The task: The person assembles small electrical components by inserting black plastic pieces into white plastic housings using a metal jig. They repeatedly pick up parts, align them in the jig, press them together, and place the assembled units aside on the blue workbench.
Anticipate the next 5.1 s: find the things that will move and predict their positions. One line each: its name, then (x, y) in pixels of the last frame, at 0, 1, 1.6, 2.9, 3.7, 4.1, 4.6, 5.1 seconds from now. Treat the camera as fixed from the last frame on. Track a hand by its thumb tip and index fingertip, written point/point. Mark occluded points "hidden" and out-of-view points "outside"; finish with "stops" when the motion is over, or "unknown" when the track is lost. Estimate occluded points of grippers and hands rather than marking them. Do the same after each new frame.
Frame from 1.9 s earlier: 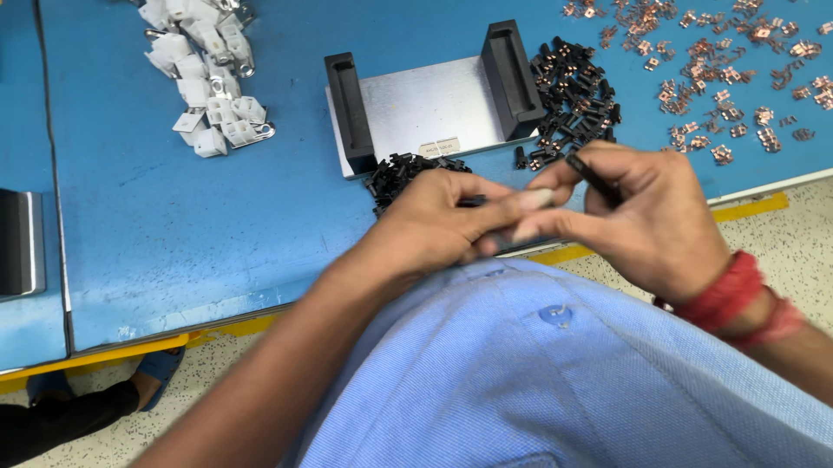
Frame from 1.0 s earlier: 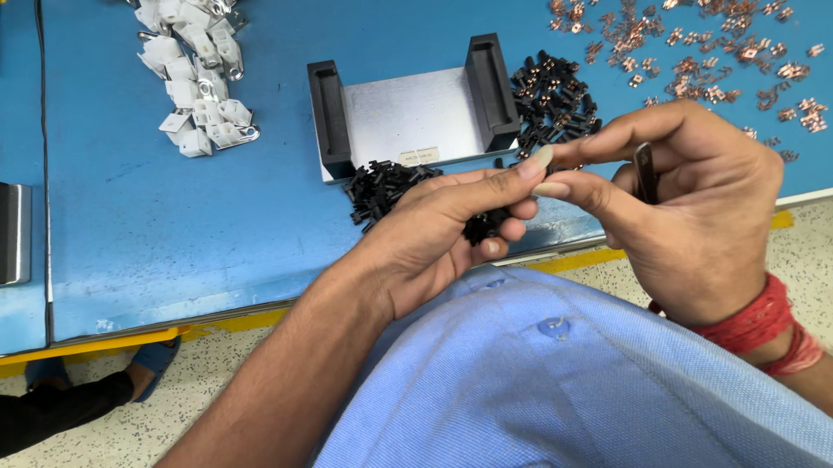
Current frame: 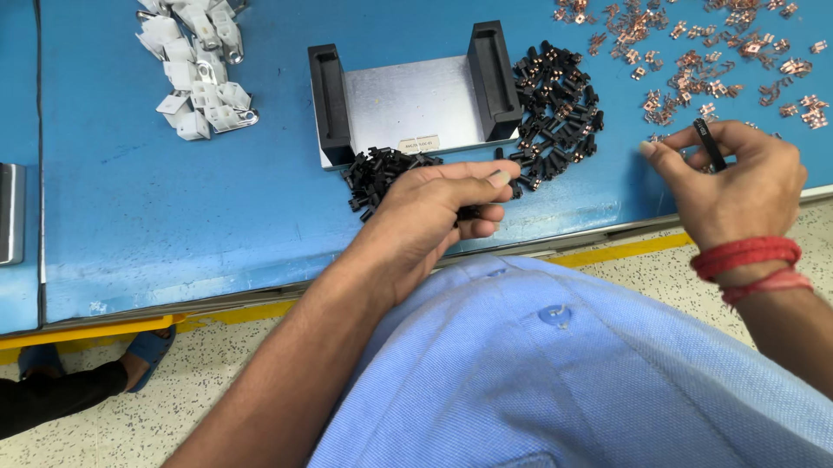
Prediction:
black metal tweezers: (711, 147) (607, 201) (700, 158) (688, 124) (639, 182) (670, 156) (643, 170) (651, 163)
handful of black plastic pieces: (466, 212) (494, 227) (465, 208) (529, 194) (534, 228) (516, 215) (506, 211) (504, 207)
left hand: (499, 177)/(515, 175) (551, 216)/(551, 209) (496, 198)/(504, 185) (573, 143)/(585, 128) (565, 208)/(574, 204) (545, 181)/(559, 173) (551, 162)/(559, 162) (549, 163)/(558, 170)
right hand: (646, 149)/(672, 149) (553, 241)/(553, 207) (656, 180)/(671, 150) (623, 139)/(624, 121) (593, 196)/(614, 186) (620, 168)/(632, 151) (574, 177)/(582, 156) (599, 170)/(616, 147)

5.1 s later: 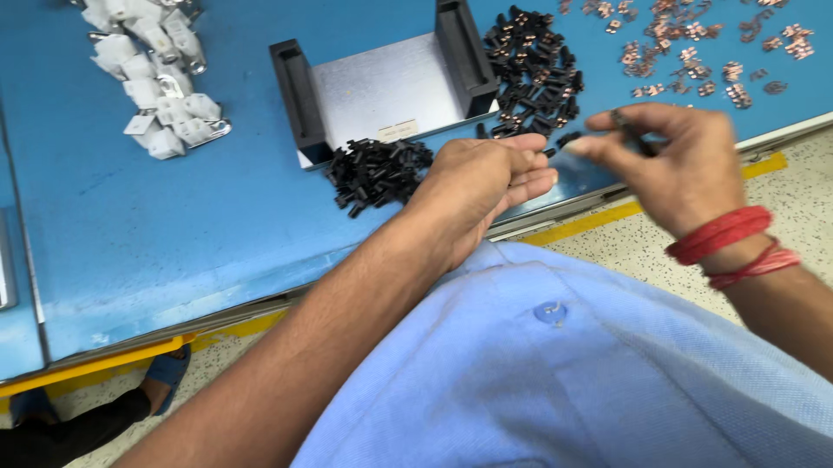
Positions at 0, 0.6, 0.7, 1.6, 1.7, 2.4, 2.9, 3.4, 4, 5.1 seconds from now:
black metal tweezers: (634, 135) (635, 116) (600, 132) (642, 146) (640, 144) (660, 130) (624, 165) (705, 81) (611, 115) (516, 144)
five-slot metal jig tray: hidden hidden hidden hidden hidden (141, 223) (141, 223) (141, 223) (141, 223) (292, 89)
handful of black plastic pieces: (483, 198) (479, 193) (477, 189) hidden hidden (510, 201) hidden hidden hidden hidden
left hand: (527, 147)/(538, 153) (503, 129)/(525, 155) (498, 135)/(518, 163) (566, 165)/(556, 185) (545, 154)/(554, 169) (542, 140)/(557, 168) (569, 166)/(545, 205) (478, 181)/(492, 171) (479, 139)/(487, 129) (387, 142)/(309, 22)
right hand: (581, 148)/(597, 123) (573, 132)/(576, 104) (546, 145)/(543, 107) (584, 170)/(592, 145) (594, 160)/(611, 134) (590, 150)/(595, 115) (575, 191)/(569, 165) (646, 100)/(667, 83) (530, 120)/(544, 91) (444, 157)/(458, 134)

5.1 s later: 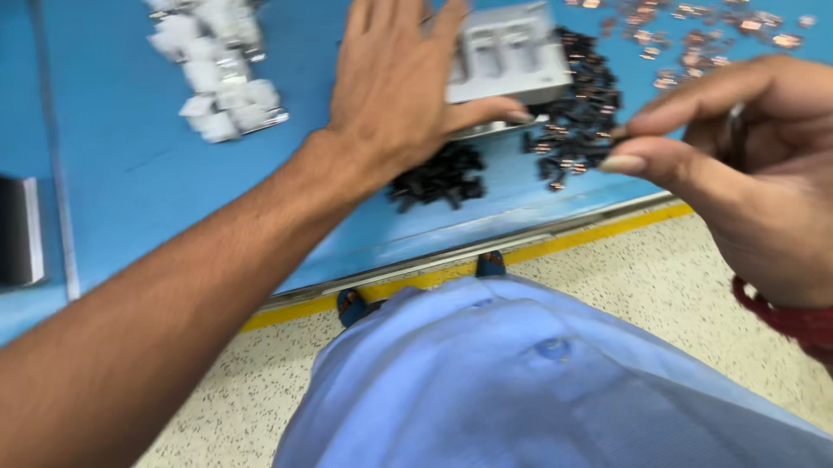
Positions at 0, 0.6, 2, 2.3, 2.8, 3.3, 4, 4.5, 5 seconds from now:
black metal tweezers: (733, 137) (756, 144) (696, 43) (687, 13) (646, 121) (660, 99) (593, 128) (662, 94) (703, 123)
five-slot metal jig tray: (475, 58) (515, 43) stops
white plastic housing: hidden hidden (519, 105) (464, 27) (461, 44) stops
white plastic housing: hidden hidden hidden hidden (322, 121) (374, 126) (535, 111) (512, 130) (490, 39)
left hand: (515, 128)/outside (322, 71)/(274, 44) (493, 129)/(517, 89) (461, 65)/(450, 24) (340, 131)/(346, 92) (356, 76)/(371, 127) (537, 124)/(546, 90) (518, 131)/(533, 87) (350, 67)/(323, 4)
right hand: (633, 143)/(656, 122) (665, 168)/(668, 145) (636, 58)/(644, 37) (718, 19)/(687, 18) (594, 144)/(610, 121) (609, 122)/(589, 117) (567, 131)/(560, 128) (610, 117)/(627, 79) (679, 127)/(656, 119)

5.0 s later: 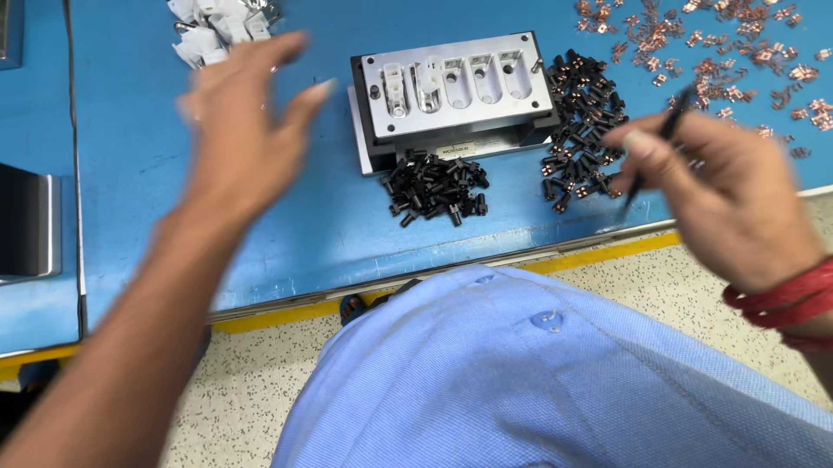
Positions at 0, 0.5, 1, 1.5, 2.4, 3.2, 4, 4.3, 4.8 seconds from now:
black metal tweezers: (656, 147) (621, 145) (568, 103) (578, 114) (622, 110) (609, 182) (587, 76) (562, 152) (617, 135)
white plastic housing: hidden (301, 58) (474, 128) (496, 149) (479, 137) (473, 82) stops
white plastic housing: hidden hidden (226, 132) (226, 132) (226, 132) (226, 132) (461, 141) (495, 153) (504, 161)
left hand: (324, 99)/(300, 43) (305, 88)/(305, 59) (500, 145)/(505, 105) (517, 163)/(529, 121) (483, 152)/(495, 124) (255, 129)/(168, 112) (492, 148)/(508, 96) (513, 160)/(513, 133) (513, 172)/(524, 134)
right hand: (633, 151)/(614, 143) (574, 157)/(567, 146) (506, 123)/(516, 107) (538, 147)/(538, 141) (551, 108)/(569, 76) (575, 205)/(574, 174) (556, 118)/(544, 99) (528, 145)/(528, 142) (575, 154)/(583, 131)

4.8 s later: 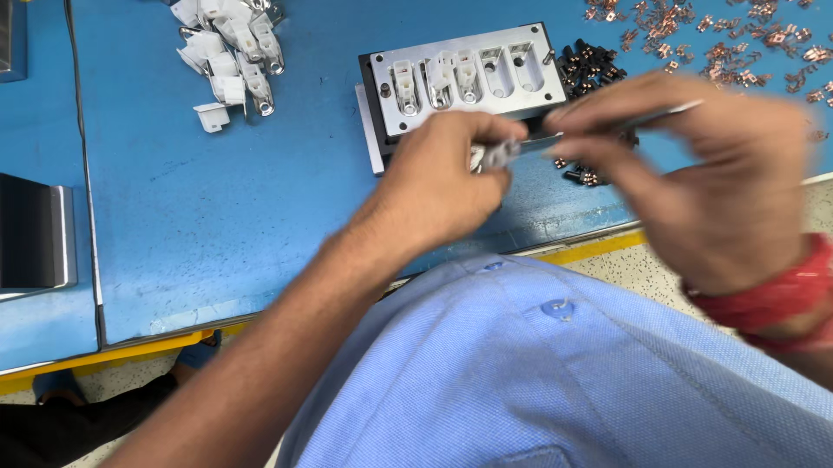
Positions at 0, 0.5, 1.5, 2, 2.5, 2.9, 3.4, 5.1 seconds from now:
black metal tweezers: (609, 126) (743, 65) (612, 90) (607, 22) (644, 30) (596, 38) (566, 43) (504, 107)
five-slot metal jig tray: (466, 78) (466, 78) (466, 78) (466, 78) (466, 78) (466, 78) (468, 85) outside
white plastic housing: (493, 156) (500, 42) (496, 71) stops
white plastic housing: (212, 117) (212, 117) (393, 96) (500, 56) (456, 109) (473, 110) (531, 60) (17, 208)
left hand: (507, 166)/(518, 126) (520, 43)/(498, 40) (385, 110)/(386, 67) (556, 88)/(551, 20) (484, 121)/(495, 77) (509, 139)/(512, 64) (443, 97)/(421, 46) outside
right hand: (566, 148)/(573, 123) (702, 79)/(702, 63) (601, 64)/(569, 105) (583, 49)/(578, 72) (626, 67)/(610, 72) (555, 67)/(552, 26) (516, 93)/(527, 44) (461, 119)/(470, 106)

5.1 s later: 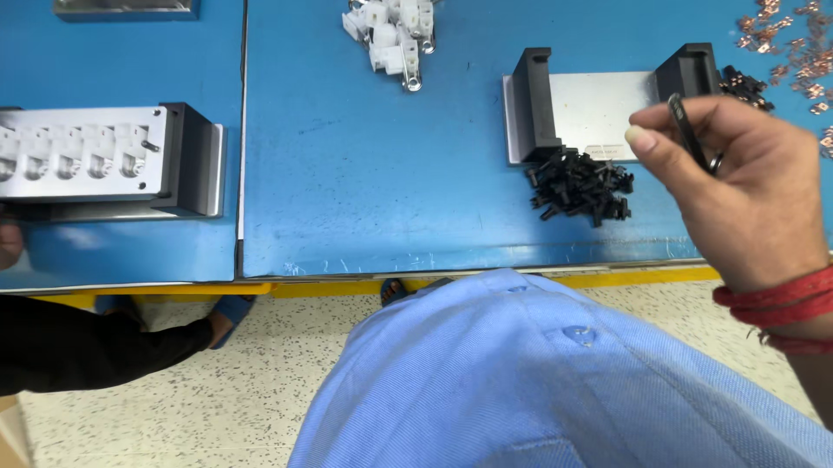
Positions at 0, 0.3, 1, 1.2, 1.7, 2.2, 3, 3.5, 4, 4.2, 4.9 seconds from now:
black metal tweezers: (690, 134) (697, 216) (768, 219) (762, 208) (667, 128) (655, 183) (756, 156) (701, 163) (703, 110) (703, 89) (719, 186)
white plastic housing: hidden hidden (392, 117) (411, 136) (552, 153) (561, 172) (456, 176) (494, 183) hidden hidden hidden
white plastic housing: hidden hidden hidden hidden (424, 139) (424, 139) (424, 139) (424, 146) (536, 144) (597, 147) (565, 189)
right hand: (639, 139)/(642, 127) (654, 212)/(665, 202) (707, 228)/(741, 207) (716, 229)/(730, 223) (637, 143)/(620, 142) (635, 170)/(627, 164) (727, 154)/(709, 147) (670, 179)/(682, 164) (618, 147)/(625, 129) (626, 137)/(638, 124) (669, 195)/(686, 171)

